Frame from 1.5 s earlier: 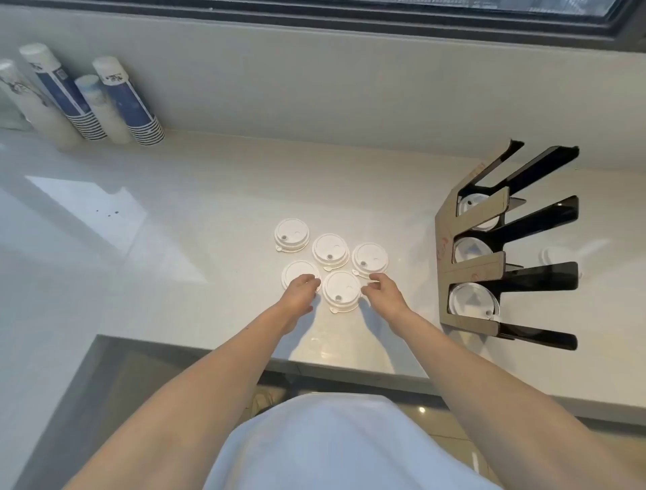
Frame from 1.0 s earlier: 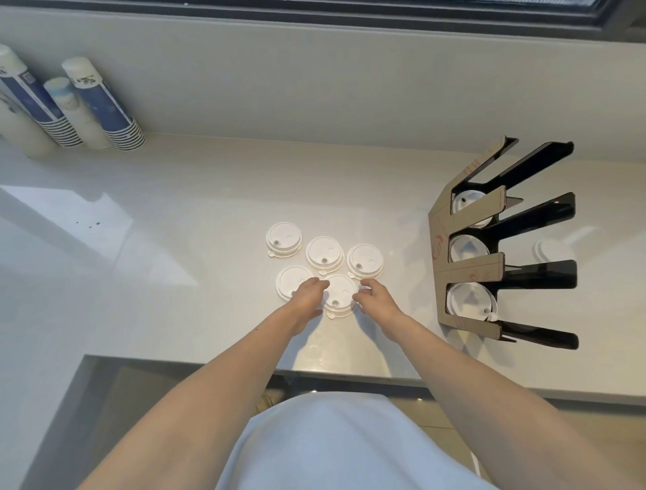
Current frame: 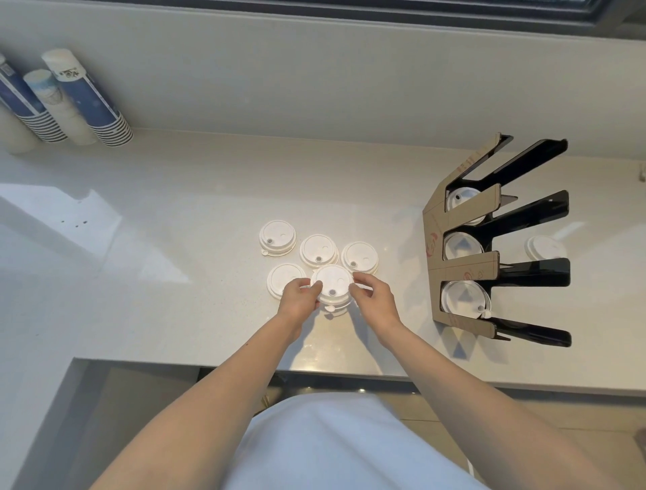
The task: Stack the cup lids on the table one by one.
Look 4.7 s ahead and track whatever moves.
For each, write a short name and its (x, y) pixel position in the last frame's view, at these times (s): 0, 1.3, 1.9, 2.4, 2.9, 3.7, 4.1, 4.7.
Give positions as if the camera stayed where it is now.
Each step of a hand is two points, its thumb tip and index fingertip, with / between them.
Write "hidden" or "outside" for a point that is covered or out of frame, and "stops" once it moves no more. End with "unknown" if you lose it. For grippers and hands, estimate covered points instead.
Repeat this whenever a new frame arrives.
white plastic cup lid: (332, 283) (235, 289) (233, 282) (242, 266) hidden hidden hidden hidden
white plastic cup lid: (286, 280) (280, 280) (268, 268) (256, 262) (268, 257) (278, 259) (283, 262) (286, 263)
left hand: (318, 282)/(312, 284) (224, 294)/(219, 285) (224, 284)/(224, 277) (243, 264)/(249, 257) (254, 258)/(261, 253) (264, 263)/(270, 253) (271, 267)/(269, 253) (273, 271)/(270, 258)
right hand: (352, 285)/(352, 274) (280, 297)/(293, 270) (269, 286)/(281, 264) (261, 281)/(270, 259) (281, 267)/(282, 254) (297, 262)/(301, 247) (305, 258)/(310, 246) (353, 269)/(369, 248)

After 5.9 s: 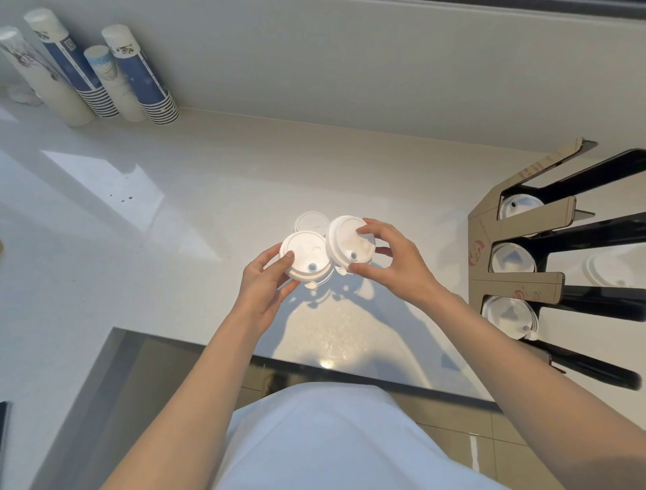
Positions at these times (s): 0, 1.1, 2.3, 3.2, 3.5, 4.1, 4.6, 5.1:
white plastic cup lid: (350, 241) (325, 250) (321, 256) (304, 255) (301, 254) (292, 258) (285, 258) (284, 256)
white plastic cup lid: hidden hidden hidden (353, 247) (351, 246) (349, 246) (346, 251) (331, 236)
left hand: (293, 257)/(288, 246) (305, 250)/(301, 233) (304, 260)/(300, 241) (292, 262)/(284, 252) (288, 262)/(281, 252) (280, 265)/(273, 256) (274, 265)/(265, 256) (272, 258)/(262, 248)
right hand: (351, 267)/(358, 234) (329, 273)/(326, 242) (338, 253)/(342, 238) (353, 256)/(368, 234) (350, 261)/(364, 235) (347, 264)/(359, 236) (346, 264)/(358, 252) (331, 258)/(341, 221)

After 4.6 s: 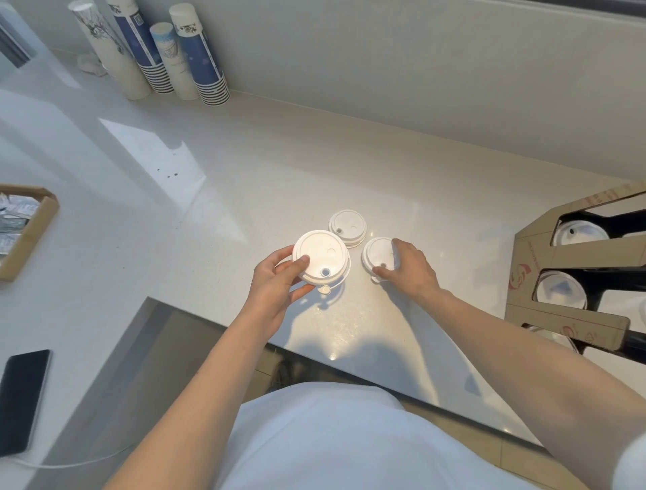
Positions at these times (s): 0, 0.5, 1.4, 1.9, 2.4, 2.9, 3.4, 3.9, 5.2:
white plastic cup lid: (381, 256) (372, 240) (339, 246) (333, 246) (332, 246) (333, 248) (333, 250) (327, 252) (298, 237)
left hand: (308, 261)/(300, 250) (307, 254)/(298, 242) (311, 247)/(311, 231) (318, 256)/(314, 233) (320, 251)/(322, 235) (320, 254)/(328, 234) (326, 256)/(320, 227) (316, 263)/(314, 227) (276, 239)/(285, 226)
right hand: (378, 268)/(392, 258) (368, 263)/(382, 225) (336, 269)/(345, 231) (353, 247)/(349, 231) (350, 248)/(351, 229) (347, 256)/(352, 233) (347, 250)/(355, 224) (343, 256)/(349, 230) (320, 240)/(331, 222)

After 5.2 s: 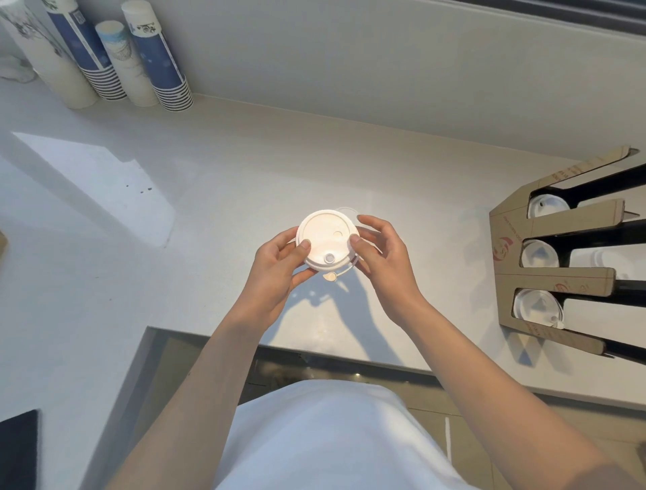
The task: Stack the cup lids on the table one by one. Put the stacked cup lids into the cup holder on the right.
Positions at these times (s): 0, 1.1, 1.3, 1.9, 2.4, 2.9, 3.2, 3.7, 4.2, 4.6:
white plastic cup lid: (327, 238) (299, 219) (296, 216) (283, 218) hidden hidden hidden hidden hidden hidden
white plastic cup lid: (348, 214) (345, 222) (344, 222) (337, 192) (325, 219) (407, 266) (555, 338) outside outside outside
left hand: (307, 243)/(308, 229) (286, 226)/(281, 217) (282, 224)/(276, 215) (265, 217)/(260, 207) (287, 211)/(293, 191) (382, 253)/(381, 229) (541, 343)/(517, 291) outside outside (620, 336)/(604, 294)
right hand: (353, 238)/(357, 220) (343, 238)/(354, 216) (343, 238)/(355, 220) (338, 214)/(348, 193) (338, 253)/(344, 215) (421, 312)/(428, 268) (573, 358)/(578, 329) outside outside outside

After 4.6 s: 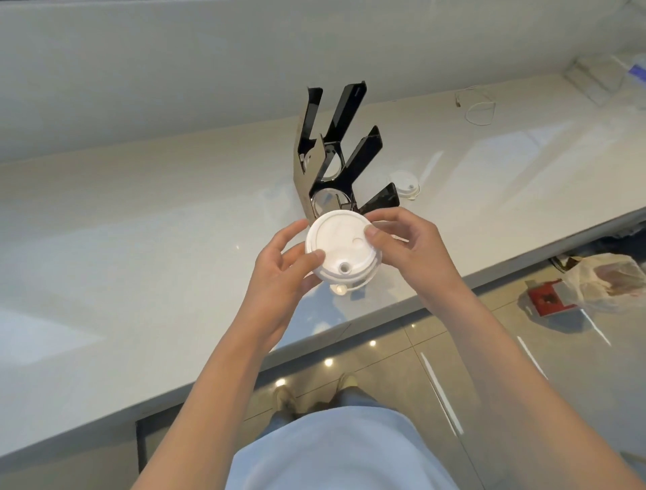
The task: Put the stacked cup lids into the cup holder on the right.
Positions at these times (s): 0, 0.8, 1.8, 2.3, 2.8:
white plastic cup lid: (343, 245) (365, 231) (351, 243) stops
left hand: (323, 252)/(312, 220) (342, 220)/(354, 245) (339, 247)/(328, 243) (338, 247)/(325, 242) (332, 248)/(324, 243)
right hand: (368, 228)/(365, 218) (384, 220)/(387, 225) (364, 242)/(366, 235) (361, 245)/(364, 236) (375, 238)/(371, 239)

